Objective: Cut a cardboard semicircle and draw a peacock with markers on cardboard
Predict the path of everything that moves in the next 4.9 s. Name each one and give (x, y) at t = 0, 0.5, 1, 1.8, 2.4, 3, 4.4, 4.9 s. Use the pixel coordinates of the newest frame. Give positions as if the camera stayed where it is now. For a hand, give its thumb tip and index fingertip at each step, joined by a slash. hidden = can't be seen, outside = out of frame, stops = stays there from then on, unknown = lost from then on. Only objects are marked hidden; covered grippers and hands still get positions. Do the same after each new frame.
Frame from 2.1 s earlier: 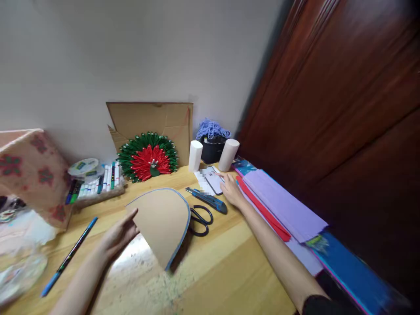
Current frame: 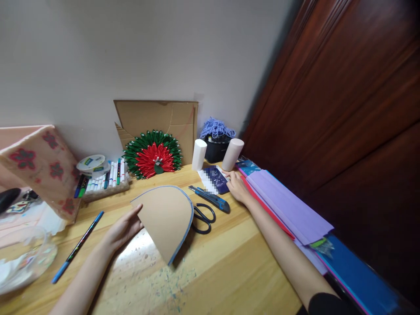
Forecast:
blue-edged cardboard semicircle: (167, 218) (167, 217) (167, 217) (167, 217) (167, 217) (167, 217) (169, 208) (169, 209)
right hand: (230, 182)/(226, 178) (230, 182)/(227, 179) (228, 182)/(229, 177) (236, 196)/(228, 191) (229, 191)/(224, 186) (228, 178)/(224, 172) (224, 177)/(221, 172) (225, 177)/(220, 174)

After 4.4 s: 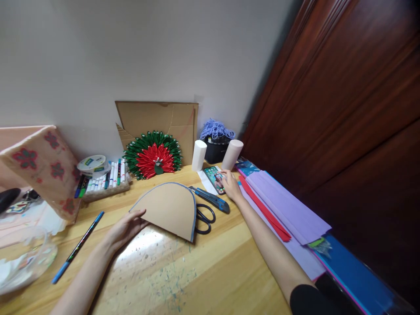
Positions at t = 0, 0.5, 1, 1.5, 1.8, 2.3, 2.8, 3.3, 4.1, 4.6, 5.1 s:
blue-edged cardboard semicircle: (169, 208) (169, 209) (163, 211) (151, 212) (154, 225) (173, 220) (164, 199) (166, 200) stops
black scissors: (201, 218) (201, 218) (195, 219) (189, 215) (202, 212) (217, 211) (209, 212) (204, 222) (203, 226) stops
left hand: (146, 212)/(151, 206) (145, 211)/(150, 205) (140, 206)/(148, 200) (133, 204)/(138, 198) (137, 207)/(146, 199) (133, 210)/(156, 213) (154, 214)/(147, 198) (158, 215)/(150, 202) (158, 218)/(153, 204) (157, 215)/(152, 201) (156, 217)/(152, 200)
right hand: (224, 178)/(221, 173) (224, 178)/(220, 175) (201, 217)/(201, 210) (194, 223)/(197, 219) (195, 217)/(196, 212) (201, 209)/(210, 210) (198, 210)/(199, 212) (208, 210)/(193, 225) (201, 213)/(197, 230) stops

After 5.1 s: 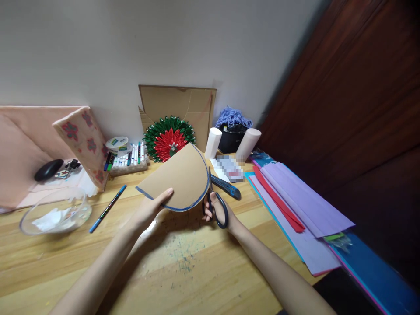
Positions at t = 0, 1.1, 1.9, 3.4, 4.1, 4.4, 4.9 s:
blue-edged cardboard semicircle: (181, 179) (180, 185) (177, 188) (178, 189) (180, 191) (180, 192) (182, 195)
left hand: (172, 189)/(168, 176) (168, 191)/(170, 186) (166, 195)/(170, 189) (171, 192)/(167, 180) (170, 192)/(170, 182) (171, 193)/(171, 189) (172, 195)/(172, 191)

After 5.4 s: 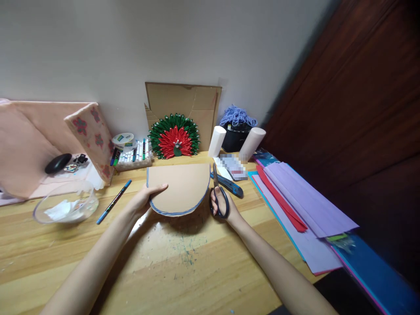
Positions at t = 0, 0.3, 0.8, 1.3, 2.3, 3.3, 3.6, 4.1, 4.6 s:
blue-edged cardboard semicircle: (178, 187) (183, 178) (189, 176) (192, 192) (167, 180) (150, 176) (151, 176) (150, 177) (165, 178)
black scissors: (218, 192) (216, 194) (221, 190) (226, 188) (216, 195) (204, 211) (204, 210) (204, 208) (207, 206)
left hand: (169, 187)/(169, 183) (170, 181)/(175, 177) (183, 189)/(183, 179) unknown
right hand: (217, 185)/(212, 200) (212, 190)/(206, 198) (212, 188)/(214, 192) (215, 187)/(220, 194) (202, 198)/(204, 200) (207, 202)/(196, 220) (201, 204)/(198, 219) (197, 206)/(201, 219) (211, 198)/(199, 214)

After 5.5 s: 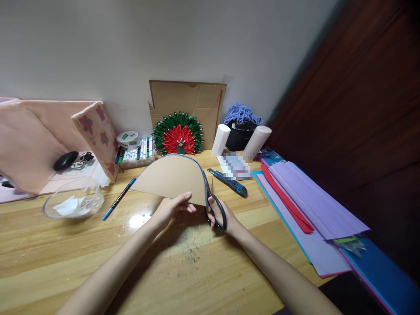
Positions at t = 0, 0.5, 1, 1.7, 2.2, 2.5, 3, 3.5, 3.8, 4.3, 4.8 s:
left hand: (193, 193)/(195, 205) (193, 197)/(193, 203) (191, 196)/(193, 201) (182, 193)/(186, 194) (184, 191)/(183, 181) (183, 191)/(183, 179) (176, 185)/(176, 175) (181, 190)/(181, 179) (182, 191)/(181, 179) (178, 186)/(179, 179) (180, 187)/(181, 182)
right hand: (210, 196)/(206, 212) (213, 194)/(206, 218) (209, 196)/(206, 212) (208, 195)/(207, 208) (215, 193)/(204, 208) (210, 194)/(206, 208) (218, 190)/(205, 207) (218, 192)/(204, 210) (215, 194)/(206, 211) (209, 195)/(208, 209) (213, 193)/(205, 208)

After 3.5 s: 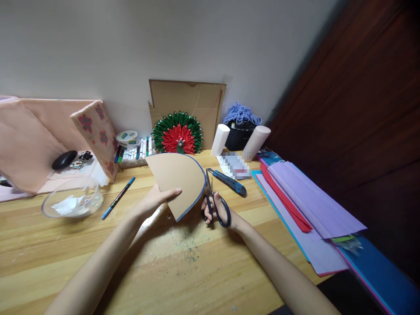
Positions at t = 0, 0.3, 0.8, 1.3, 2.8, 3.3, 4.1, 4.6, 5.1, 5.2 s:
blue-edged cardboard semicircle: (180, 181) (180, 182) (177, 180) (181, 181) (180, 182) (177, 183) (174, 188) (177, 191) (171, 191) (172, 190)
left hand: (181, 190)/(181, 178) (181, 191)/(181, 179) (177, 186)/(178, 179) (180, 186)/(181, 181) (175, 186)/(177, 180) (172, 186)/(175, 182) (167, 190)/(172, 182) (168, 194)/(174, 184) (163, 192)/(168, 185) (164, 192)/(170, 185)
right hand: (218, 191)/(203, 209) (214, 193)/(206, 210) (208, 194)/(207, 209) (213, 192)/(204, 207) (216, 193)/(204, 208) (210, 194)/(208, 209) (208, 194)/(208, 210) (210, 194)/(205, 211) (205, 199)/(209, 213) (211, 193)/(208, 209)

